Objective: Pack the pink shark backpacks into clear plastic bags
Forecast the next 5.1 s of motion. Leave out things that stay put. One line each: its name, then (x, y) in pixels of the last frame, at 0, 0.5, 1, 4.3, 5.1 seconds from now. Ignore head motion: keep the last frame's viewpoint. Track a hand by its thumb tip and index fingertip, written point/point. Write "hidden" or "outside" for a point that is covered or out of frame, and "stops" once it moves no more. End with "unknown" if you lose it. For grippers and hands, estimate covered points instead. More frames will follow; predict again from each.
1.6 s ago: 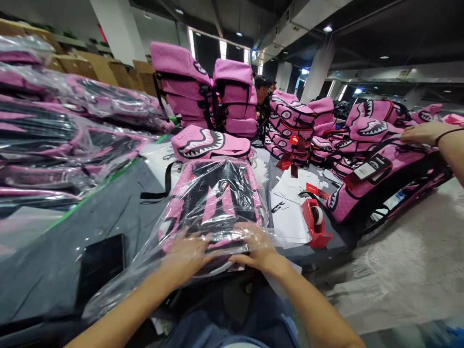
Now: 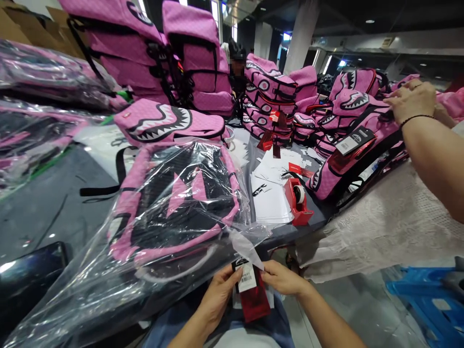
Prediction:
clear plastic bag: (165, 232) (165, 230) hidden (182, 243) (173, 230)
right hand: (253, 273)/(252, 286) (260, 278)/(262, 281) (268, 271)/(264, 256) (281, 261)/(279, 260) (272, 226)/(271, 229)

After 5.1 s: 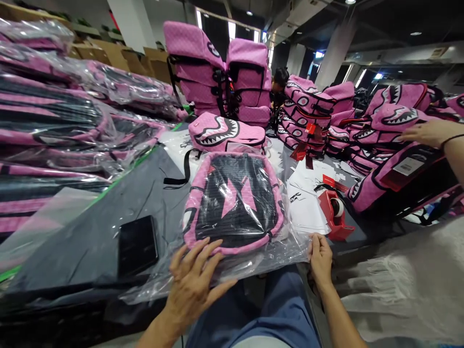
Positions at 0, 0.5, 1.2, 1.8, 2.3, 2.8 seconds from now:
left hand: (226, 274)/(219, 258) (220, 268)/(220, 270) (227, 248)/(215, 256) unknown
right hand: (314, 234)/(309, 238) (315, 235)/(309, 238) (318, 232)/(315, 234) (347, 216)/(348, 227) (350, 234)/(353, 246) (254, 261)/(262, 258)

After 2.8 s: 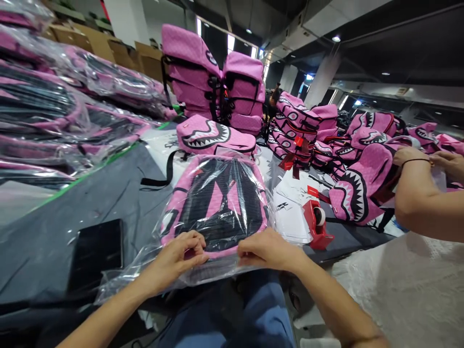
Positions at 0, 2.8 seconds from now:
pink shark backpack: (220, 205) (229, 199)
left hand: (210, 253)/(196, 263) (176, 247)/(173, 249)
right hand: (236, 269)/(245, 266) (186, 250)/(186, 227)

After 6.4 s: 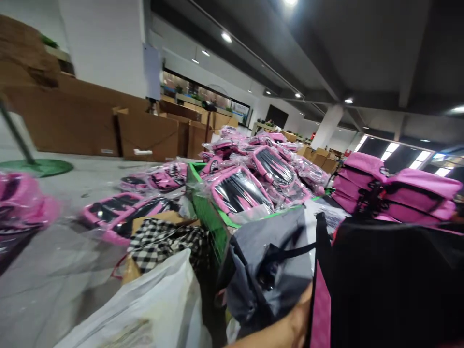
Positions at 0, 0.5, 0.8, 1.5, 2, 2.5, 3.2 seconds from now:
pink shark backpack: (386, 272) outside (382, 347) (357, 330) (353, 322) (356, 315) outside

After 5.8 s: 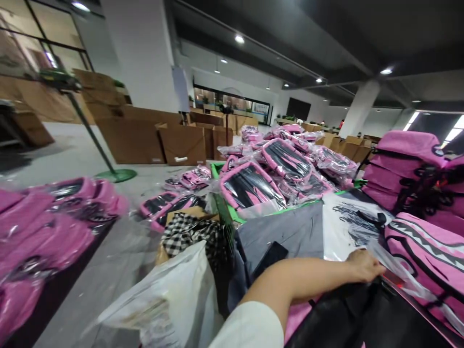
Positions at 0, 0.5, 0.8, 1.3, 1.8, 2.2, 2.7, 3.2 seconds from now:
pink shark backpack: (359, 319) (356, 335) (375, 346) outside (349, 344) outside outside outside
left hand: (388, 275)/(382, 279) (364, 342)/(368, 314) (379, 312)/(370, 294) outside/(400, 328) outside/(389, 321) (377, 308)/(378, 302) outside outside

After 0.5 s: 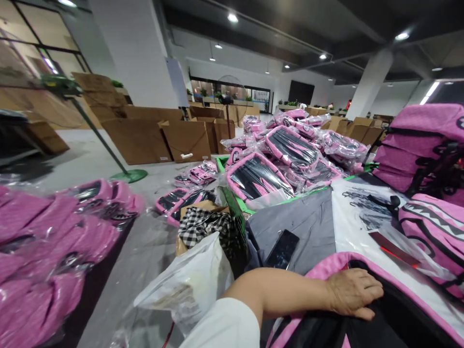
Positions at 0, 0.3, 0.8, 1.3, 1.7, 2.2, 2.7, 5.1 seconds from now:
pink shark backpack: (370, 314) (389, 323) (367, 334) (362, 321) (355, 344) (365, 347) (359, 347) hidden
left hand: (378, 320)/(382, 295) (393, 293)/(383, 275) outside/(415, 307) (405, 330)/(403, 300) (391, 289)/(391, 283) outside outside/(389, 332) unknown

